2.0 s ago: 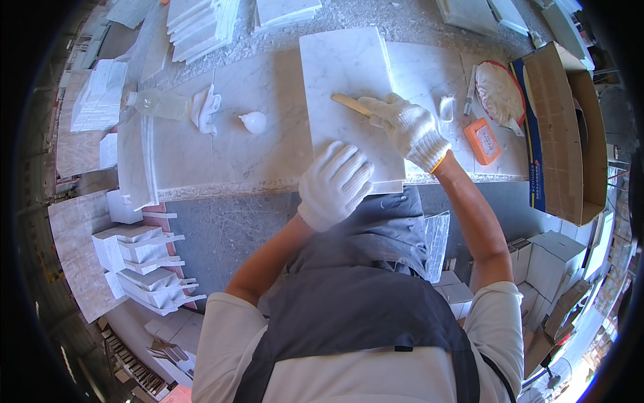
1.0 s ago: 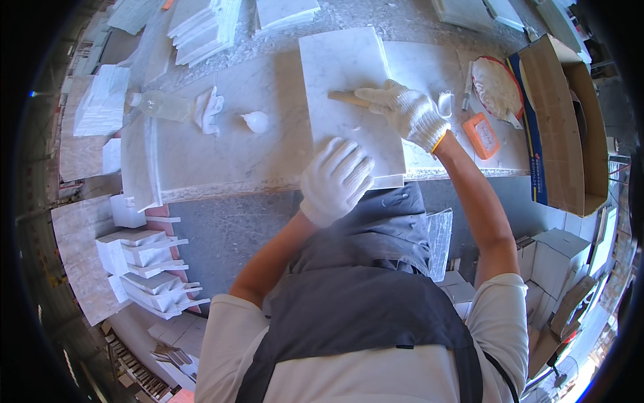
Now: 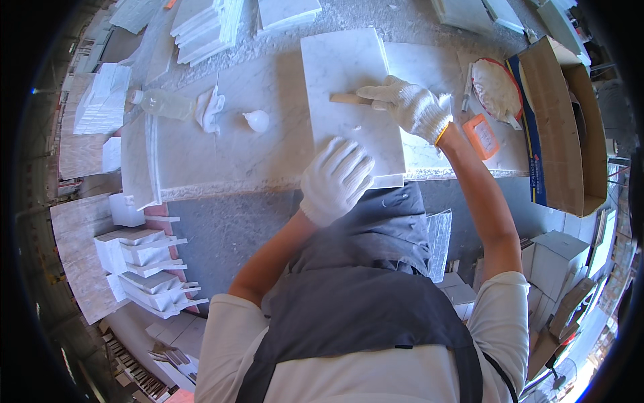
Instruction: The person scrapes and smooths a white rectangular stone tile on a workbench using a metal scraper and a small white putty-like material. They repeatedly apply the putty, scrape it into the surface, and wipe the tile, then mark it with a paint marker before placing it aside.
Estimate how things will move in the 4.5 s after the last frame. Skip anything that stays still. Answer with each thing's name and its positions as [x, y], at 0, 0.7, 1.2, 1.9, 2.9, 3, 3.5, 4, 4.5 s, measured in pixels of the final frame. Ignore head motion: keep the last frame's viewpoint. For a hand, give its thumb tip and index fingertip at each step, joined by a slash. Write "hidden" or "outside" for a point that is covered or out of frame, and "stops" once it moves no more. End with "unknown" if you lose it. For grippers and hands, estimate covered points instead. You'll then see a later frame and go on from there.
metal scraper blade: [350, 99] [350, 105] [420, 127] [436, 156] [438, 154] [438, 154] [441, 155] [514, 125] [503, 111]
left hand: [367, 175]/[368, 161] [368, 175]/[368, 161] [351, 124]/[340, 95] [363, 59]/[348, 31] [398, 170]/[399, 142] [398, 170]/[399, 143] [367, 66]/[360, 48] [358, 39]/[348, 27] [352, 31]/[343, 25]
right hand: [372, 111]/[355, 96] [376, 115]/[359, 101] [431, 155]/[429, 134] [443, 176]/[441, 162] [445, 172]/[439, 163] [445, 173]/[438, 165] [456, 172]/[449, 168] [530, 145]/[528, 136] [513, 115]/[511, 110]

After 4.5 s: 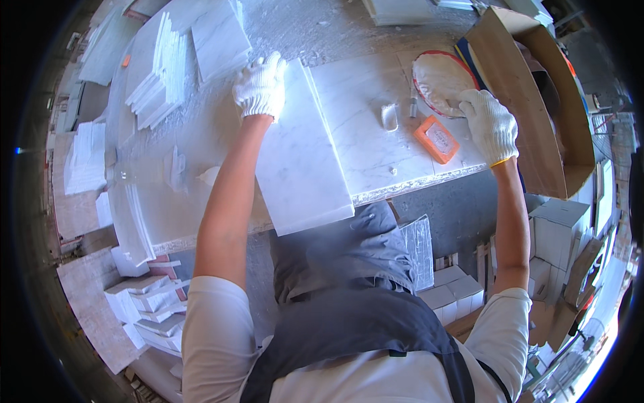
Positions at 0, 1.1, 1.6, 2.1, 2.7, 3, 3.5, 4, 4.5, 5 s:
small folded white sanding pad: [389, 117] [389, 117] [389, 117] [389, 117] [389, 117] [389, 117] [390, 114] [312, 98] [291, 107] [289, 100]
left hand: [283, 64]/[275, 58] [285, 56]/[279, 50] [280, 58]/[275, 53] [281, 58]/[274, 52] [328, 157]/[320, 122] [361, 270]/[369, 254] [299, 256]/[297, 246] [262, 188]/[255, 177] [268, 190]/[261, 173] [270, 192]/[264, 175]
right hand: [469, 107]/[467, 101] [286, 132]/[281, 107] [287, 160]/[277, 131] [302, 231]/[293, 194] [362, 210]/[363, 198] [399, 138]/[406, 122] [396, 117]/[405, 104] [328, 99]/[329, 92] [295, 118]/[291, 105] [305, 109]/[289, 97]

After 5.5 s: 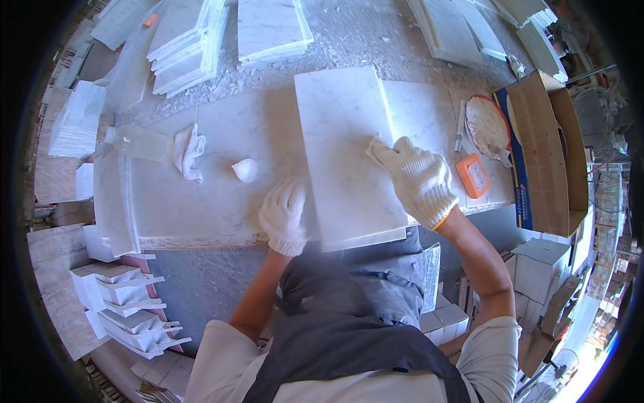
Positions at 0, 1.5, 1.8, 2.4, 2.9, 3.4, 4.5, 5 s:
small folded white sanding pad: [375, 149] [359, 163] [386, 174] [391, 160] [387, 153] [384, 146] [346, 95] [350, 101]
right hand: [394, 161]/[373, 141] [375, 180]/[358, 157] [403, 190]/[387, 167] [410, 173]/[395, 155] [405, 163]/[387, 147] [400, 159]/[386, 144] [364, 111]/[349, 97] [367, 116]/[352, 97]

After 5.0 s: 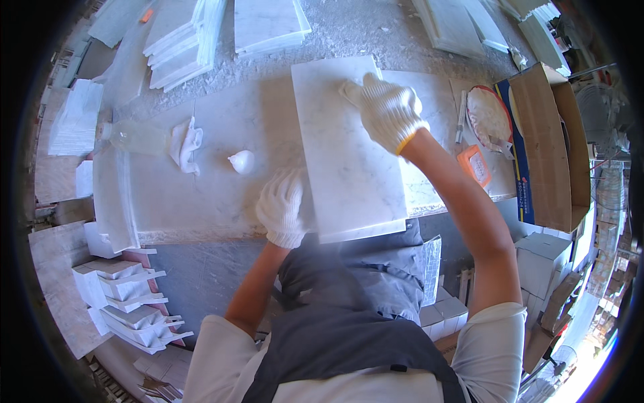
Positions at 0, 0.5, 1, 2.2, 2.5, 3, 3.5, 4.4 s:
small folded white sanding pad: [348, 91] [358, 160] [355, 155] [416, 132] [433, 131] [409, 159] [407, 154] [407, 154]
left hand: [299, 193]/[299, 170] [304, 196]/[300, 169] [299, 190]/[295, 168] [352, 115]/[344, 81] [393, 138]/[388, 95] [393, 283]/[405, 267] [389, 280]/[401, 270] [375, 181]/[369, 151]
right hand: [365, 106]/[350, 87] [374, 170]/[351, 149] [371, 167]/[347, 146] [412, 149]/[418, 126] [419, 150]/[430, 131] [409, 154]/[415, 151] [420, 150]/[435, 136] [416, 155]/[425, 141]

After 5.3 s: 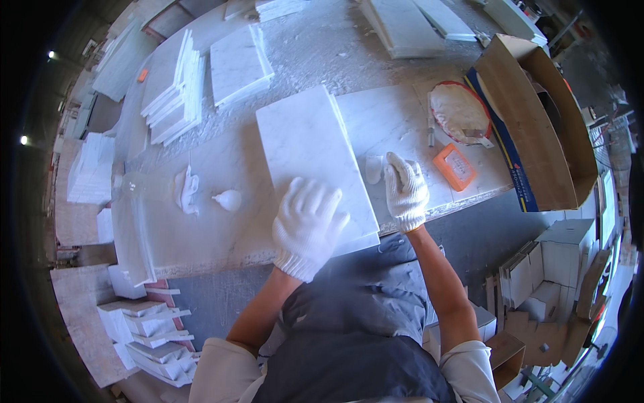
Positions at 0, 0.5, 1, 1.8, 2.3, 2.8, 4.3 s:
white paint marker: [431, 124] [431, 124] [430, 120] [405, 134] [303, 200] [397, 249] [369, 179]
gray marker cap: [431, 139] [431, 139] hidden hidden hidden [360, 264] [333, 231]
left hand: [342, 216]/[336, 192] [337, 202]/[332, 185] [337, 201]/[333, 188] [348, 218]/[340, 197] [314, 222]/[309, 216] [351, 274]/[346, 258] [336, 232]/[323, 213]
right hand: [389, 168]/[391, 157] [395, 163]/[402, 147] [422, 141]/[430, 138] [425, 183]/[425, 162] [364, 247]/[363, 235] [369, 253]/[364, 245] [344, 176]/[347, 167]

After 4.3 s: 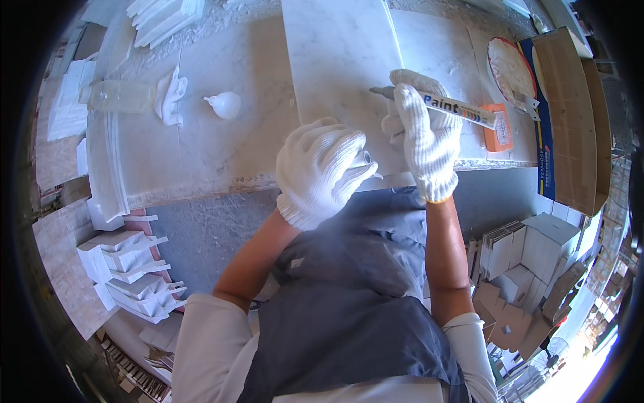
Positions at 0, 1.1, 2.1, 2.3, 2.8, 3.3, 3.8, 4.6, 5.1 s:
white paint marker: [438, 105] [433, 96] [432, 99] [427, 99] [430, 100] [444, 220] [452, 233] [460, 233] [459, 231]
gray marker cap: [362, 159] [357, 158] [356, 159] [356, 159] [355, 158] [352, 156] [363, 122] [355, 112] [354, 113]
left hand: [368, 162]/[360, 134] [365, 164]/[353, 136] [365, 162]/[353, 137] [365, 163]/[354, 138] [363, 162]/[353, 136] [354, 156]/[352, 128] [362, 130]/[361, 109] [348, 123]/[348, 104] [351, 126]/[347, 108]
right hand: [397, 94]/[397, 85] [385, 87]/[392, 81] [385, 86]/[394, 79] [385, 86]/[395, 78] [385, 87]/[393, 81] [425, 203]/[409, 200] [428, 222]/[417, 211] [432, 218]/[433, 198] [430, 219]/[438, 195]

